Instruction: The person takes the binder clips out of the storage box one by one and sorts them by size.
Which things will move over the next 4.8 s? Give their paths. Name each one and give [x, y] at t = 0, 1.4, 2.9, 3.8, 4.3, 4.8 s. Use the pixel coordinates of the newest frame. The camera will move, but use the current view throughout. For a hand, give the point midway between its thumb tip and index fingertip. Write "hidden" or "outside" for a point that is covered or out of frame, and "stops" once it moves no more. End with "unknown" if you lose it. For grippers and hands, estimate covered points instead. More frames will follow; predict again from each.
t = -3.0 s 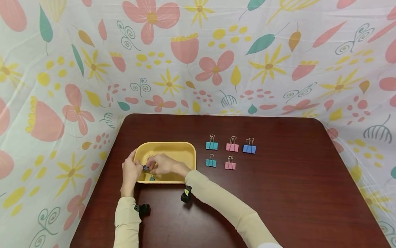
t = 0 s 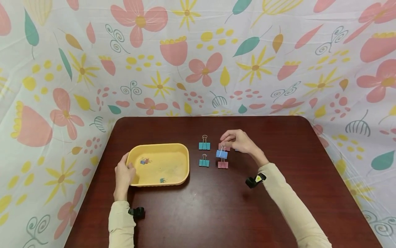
medium blue binder clip: [222, 154] [240, 164] stops
small teal binder clip: [162, 180] [162, 180] [162, 180] [161, 178] [160, 176] [166, 162]
right hand: [228, 143] [244, 148] [168, 160] [168, 181] [167, 175] [174, 161]

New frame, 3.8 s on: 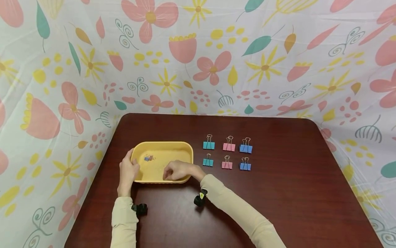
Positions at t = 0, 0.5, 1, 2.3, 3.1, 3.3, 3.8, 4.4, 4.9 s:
small teal binder clip: [165, 176] [164, 174] [171, 160] [206, 183] stops
right hand: [172, 179] [172, 174] [179, 159] [211, 178] [204, 167] [200, 161] [183, 153] [163, 154] [157, 164]

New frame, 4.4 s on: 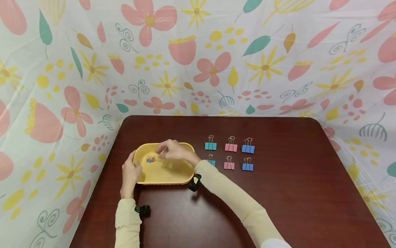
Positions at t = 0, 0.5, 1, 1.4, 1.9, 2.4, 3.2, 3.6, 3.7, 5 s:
small pink binder clip: [153, 160] [152, 161] [157, 166] [164, 163] [173, 158] [198, 155] [219, 165] [226, 175] [228, 178] [228, 182]
right hand: [164, 155] [159, 166] [165, 167] [172, 163] [182, 158] [203, 152] [226, 162] [232, 172] [234, 175] [226, 153]

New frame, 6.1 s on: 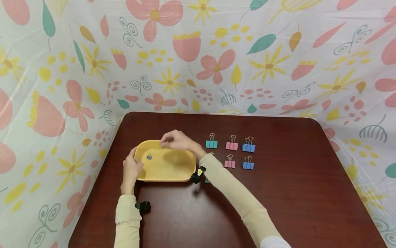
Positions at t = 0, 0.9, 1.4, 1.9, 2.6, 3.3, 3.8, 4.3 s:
small blue binder clip: [149, 157] [148, 158] [158, 162] [168, 156] [195, 148] [224, 151] [242, 167] [249, 181]
right hand: [167, 145] [153, 162] [164, 159] [175, 154] [203, 145] [232, 148] [251, 165] [257, 177]

